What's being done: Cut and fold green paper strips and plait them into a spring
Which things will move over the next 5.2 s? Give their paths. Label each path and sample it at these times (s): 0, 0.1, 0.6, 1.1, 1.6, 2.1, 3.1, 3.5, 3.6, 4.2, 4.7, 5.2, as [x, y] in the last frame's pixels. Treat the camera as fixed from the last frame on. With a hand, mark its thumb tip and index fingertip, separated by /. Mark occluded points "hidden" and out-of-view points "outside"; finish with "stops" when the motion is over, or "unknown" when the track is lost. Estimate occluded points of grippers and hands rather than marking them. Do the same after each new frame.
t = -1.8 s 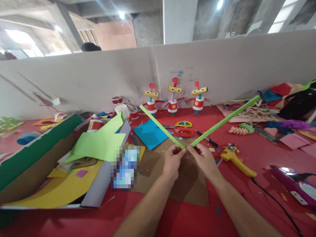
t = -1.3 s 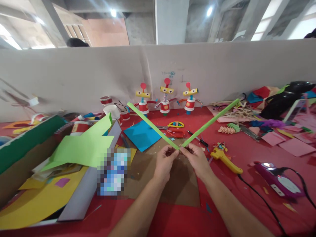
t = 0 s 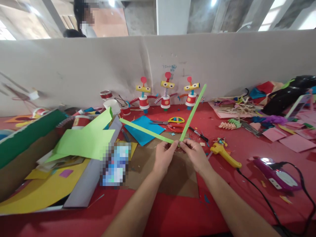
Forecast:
right hand: [180, 143]/[179, 148] [180, 142]/[179, 147] [178, 143]/[178, 141] [178, 144]/[178, 143] [179, 142]/[180, 140] [181, 144]/[180, 141] [179, 144]/[179, 143] [178, 144]/[178, 144] [178, 144]/[177, 144] [178, 144]/[175, 141] [178, 143]/[176, 141] [179, 142]/[178, 143]

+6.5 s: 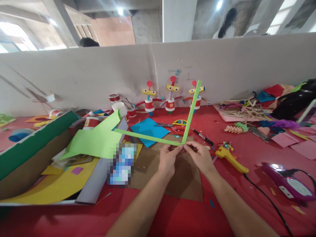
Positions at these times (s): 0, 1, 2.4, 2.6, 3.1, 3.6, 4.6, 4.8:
right hand: [184, 146]/[182, 146] [185, 146]/[185, 145] [183, 146]/[183, 147] [183, 146]/[183, 147] [184, 146]/[183, 146] [184, 145]/[183, 145] [185, 145]/[185, 151] [185, 145]/[186, 152]

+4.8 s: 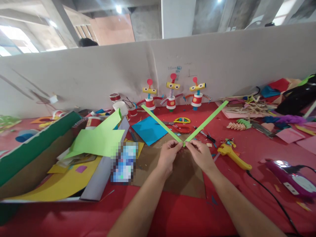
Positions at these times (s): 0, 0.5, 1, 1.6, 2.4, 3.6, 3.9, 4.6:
left hand: [184, 142]/[182, 148] [184, 143]/[183, 145] [182, 142]/[182, 145] [183, 142]/[182, 146] [183, 145]/[183, 143] [182, 146]/[181, 143] [185, 145]/[181, 143] [182, 143]/[178, 141]
right hand: [186, 142]/[187, 150] [187, 141]/[188, 149] [183, 143]/[183, 147] [183, 144]/[184, 148] [184, 144]/[184, 147] [185, 143]/[183, 145] stops

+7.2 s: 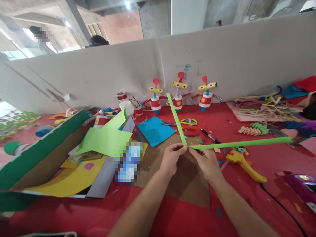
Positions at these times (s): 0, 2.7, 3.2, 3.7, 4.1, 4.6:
joined green paper strips: [187, 147] [176, 145] [178, 149] [178, 147] [180, 148] [182, 149]
left hand: [188, 147]/[187, 146] [177, 144]/[177, 145] [177, 148]/[175, 149] [177, 147]/[176, 148] [180, 148]/[178, 149] [182, 149]/[179, 150]

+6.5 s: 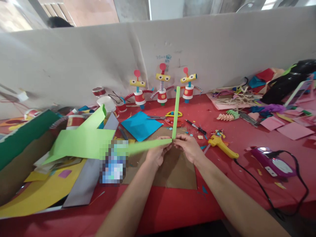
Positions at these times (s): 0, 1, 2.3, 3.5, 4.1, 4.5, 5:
right hand: [172, 140]/[172, 140] [173, 138]/[171, 137] [178, 132]/[177, 141] [174, 136]/[173, 139] stops

